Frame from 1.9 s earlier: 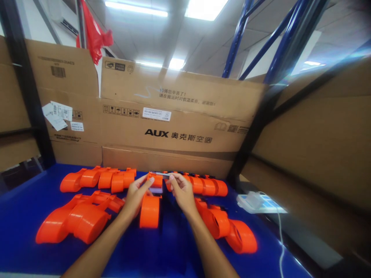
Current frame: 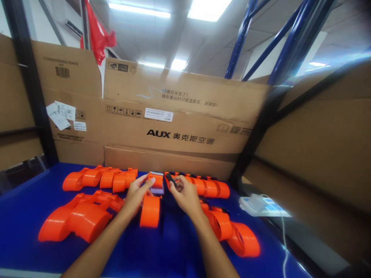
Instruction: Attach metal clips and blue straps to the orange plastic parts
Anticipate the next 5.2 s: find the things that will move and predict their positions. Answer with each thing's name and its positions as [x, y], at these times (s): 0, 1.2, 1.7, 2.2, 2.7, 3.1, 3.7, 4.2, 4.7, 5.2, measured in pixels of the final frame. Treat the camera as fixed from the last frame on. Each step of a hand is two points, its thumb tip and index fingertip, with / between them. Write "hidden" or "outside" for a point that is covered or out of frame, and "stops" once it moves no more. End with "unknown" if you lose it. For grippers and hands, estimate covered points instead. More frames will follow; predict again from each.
orange plastic tape dispenser: [151, 205] [145, 200] [144, 201] [146, 203] [152, 209] [153, 210] [153, 211] [153, 211] [153, 216] [154, 223]
thin metal strip: [156, 173] [149, 169] [149, 169] [150, 170] [155, 175] [156, 175] [156, 175] [156, 176] hidden hidden
black plastic clip: [170, 181] [149, 172] [149, 172] [150, 174] [155, 179] [156, 180] [156, 180] [156, 180] [160, 182] hidden
small blue plastic piece: hidden hidden hidden [170, 189] [170, 183] [168, 183] [167, 186] [166, 187] [167, 186] [161, 186]
left hand: [155, 179]/[154, 174] [149, 177]/[147, 177] [149, 176]/[144, 179] [151, 178]/[148, 178] [157, 184]/[155, 176] [157, 185]/[155, 177] [158, 185]/[155, 177] [158, 186]/[155, 178] [162, 186]/[157, 173] [164, 190]/[166, 180]
right hand: [170, 183]/[172, 183] [162, 199]/[160, 194] [159, 205]/[159, 205] [166, 189]/[164, 191] [169, 183]/[172, 184] [170, 184]/[170, 185] [166, 187]/[167, 190] [165, 189]/[165, 192] [174, 180]/[171, 174] [166, 184]/[166, 184]

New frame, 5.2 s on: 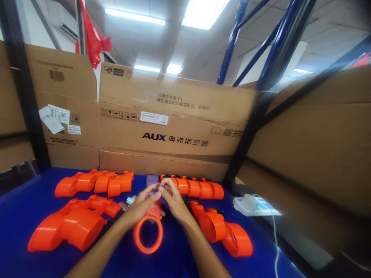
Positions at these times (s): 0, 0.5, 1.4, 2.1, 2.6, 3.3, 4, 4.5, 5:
orange plastic tape dispenser: [149, 227] [146, 226] [153, 235] [161, 216] [164, 207] [161, 202] [147, 191] [164, 192] [153, 183]
black plastic clip: hidden hidden hidden hidden hidden hidden hidden [157, 169] [159, 161]
blue plastic strap: hidden hidden [174, 199] [171, 184] [165, 188] [166, 191] [161, 195] [164, 179] [163, 172]
left hand: [160, 193]/[162, 183] [151, 187]/[157, 179] [155, 194]/[165, 191] [152, 189]/[155, 182] [152, 188]/[151, 177] [149, 190]/[149, 173] [153, 190]/[147, 179] [159, 198]/[157, 178] [154, 187]/[151, 176]
right hand: [161, 186]/[161, 187] [168, 183]/[167, 193] [173, 187]/[175, 192] [171, 184]/[171, 179] [163, 192]/[161, 180] [160, 198]/[161, 182] [156, 203]/[160, 178] [172, 185]/[170, 173] [177, 178]/[167, 175]

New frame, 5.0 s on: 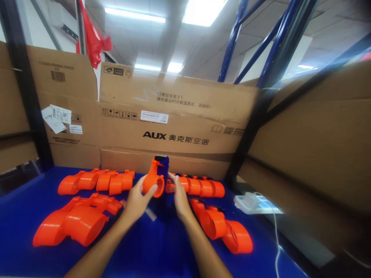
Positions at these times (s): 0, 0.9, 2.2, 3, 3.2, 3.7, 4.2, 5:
orange plastic tape dispenser: [154, 181] [144, 179] [142, 183] [141, 180] stops
orange plastic tape dispenser: [128, 180] [128, 180] [128, 180] [126, 178] [126, 173] [161, 193] [164, 207] [138, 199]
black plastic clip: [160, 159] [145, 166] [143, 173] [142, 173] [142, 173] hidden hidden hidden
blue plastic strap: [164, 170] [145, 171] hidden hidden hidden hidden hidden hidden
left hand: [155, 185]/[151, 174] [146, 182]/[139, 176] [138, 181]/[141, 175] [128, 189]/[132, 172] [126, 184]/[132, 167] [156, 208]/[164, 188] [157, 191]/[156, 172] [140, 176]/[139, 169]
right hand: [178, 176]/[168, 173] [185, 175]/[170, 178] [183, 175]/[169, 182] [181, 175]/[170, 180] [181, 175]/[170, 181] [178, 175]/[175, 170] [174, 177]/[173, 183] [151, 211]/[154, 210]

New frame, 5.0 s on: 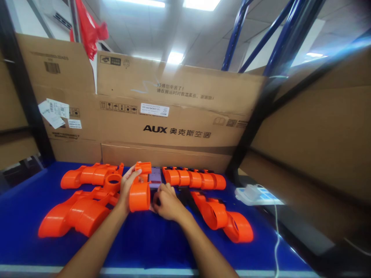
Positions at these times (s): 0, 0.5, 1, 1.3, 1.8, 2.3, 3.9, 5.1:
orange plastic tape dispenser: [140, 192] [144, 197] [147, 202] [147, 201] [147, 201] [148, 201] hidden [156, 207]
thin metal strip: hidden [164, 177] [168, 173] [168, 174] [170, 171] [168, 171] hidden [158, 173]
left hand: [142, 170]/[140, 163] [150, 173]/[150, 167] [153, 175]/[153, 168] [152, 174]/[151, 167] [152, 174]/[152, 170] [153, 174]/[154, 171] unknown
right hand: [153, 204]/[156, 202] [166, 175]/[166, 174] [166, 176]/[167, 168] [170, 173]/[169, 172] [172, 172]/[170, 170] [170, 174]/[166, 173] [174, 199]/[176, 198] [168, 181]/[165, 173]

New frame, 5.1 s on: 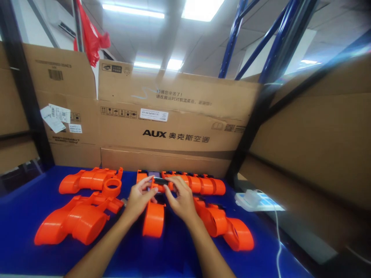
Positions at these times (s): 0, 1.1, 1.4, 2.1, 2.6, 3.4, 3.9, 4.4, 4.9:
orange plastic tape dispenser: [154, 213] [146, 206] [147, 208] [152, 213] [152, 214] [151, 216] [157, 225] [154, 225] [154, 212]
thin metal strip: [157, 178] [148, 173] [150, 174] [154, 178] [155, 179] [156, 179] hidden hidden hidden
black plastic clip: [162, 181] [148, 177] [150, 177] [154, 182] [155, 183] [156, 183] hidden hidden hidden
small blue plastic piece: hidden hidden [170, 191] [169, 183] [166, 188] [165, 190] [166, 189] [162, 189] [145, 180]
left hand: [158, 187]/[155, 175] [151, 181]/[149, 174] [152, 182]/[150, 176] [157, 185]/[152, 179] [158, 188]/[154, 179] [158, 188]/[156, 179] [165, 196]/[164, 178] [160, 188]/[163, 184] [149, 177]/[158, 182]
right hand: [167, 186]/[164, 179] [162, 216]/[159, 204] [165, 189]/[164, 194] [168, 182]/[170, 183] [164, 188]/[168, 190] [164, 191]/[168, 195] [170, 182]/[166, 178] [164, 184]/[167, 185] [174, 195]/[176, 196]

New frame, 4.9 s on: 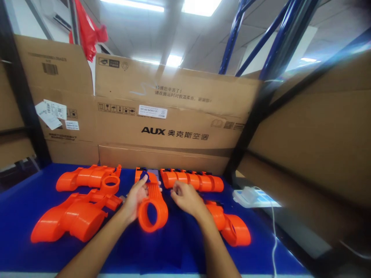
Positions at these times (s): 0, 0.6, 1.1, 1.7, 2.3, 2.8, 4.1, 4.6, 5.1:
orange plastic tape dispenser: [152, 208] [151, 211] [151, 211] [149, 217] [157, 198] [163, 196] [146, 182] [167, 184] [157, 182]
small blue plastic piece: [144, 177] [145, 178] [145, 178] [150, 183] [144, 180] [147, 179] hidden hidden hidden
blue plastic strap: hidden hidden hidden [169, 197] [162, 178] [164, 180] [159, 189] [175, 168] [171, 171]
left hand: [147, 174]/[157, 179] [147, 175]/[159, 181] [149, 177]/[157, 181] [153, 181]/[162, 184] [147, 178]/[147, 171] [150, 179]/[146, 171] [150, 180]/[144, 170] [162, 197]/[158, 173] [160, 192]/[153, 170]
right hand: [172, 192]/[174, 193] [181, 219]/[175, 211] [177, 197]/[176, 197] [176, 177]/[175, 175] [167, 181]/[165, 170] [165, 185]/[164, 175] [159, 195]/[161, 176] [180, 179]/[177, 169] unknown

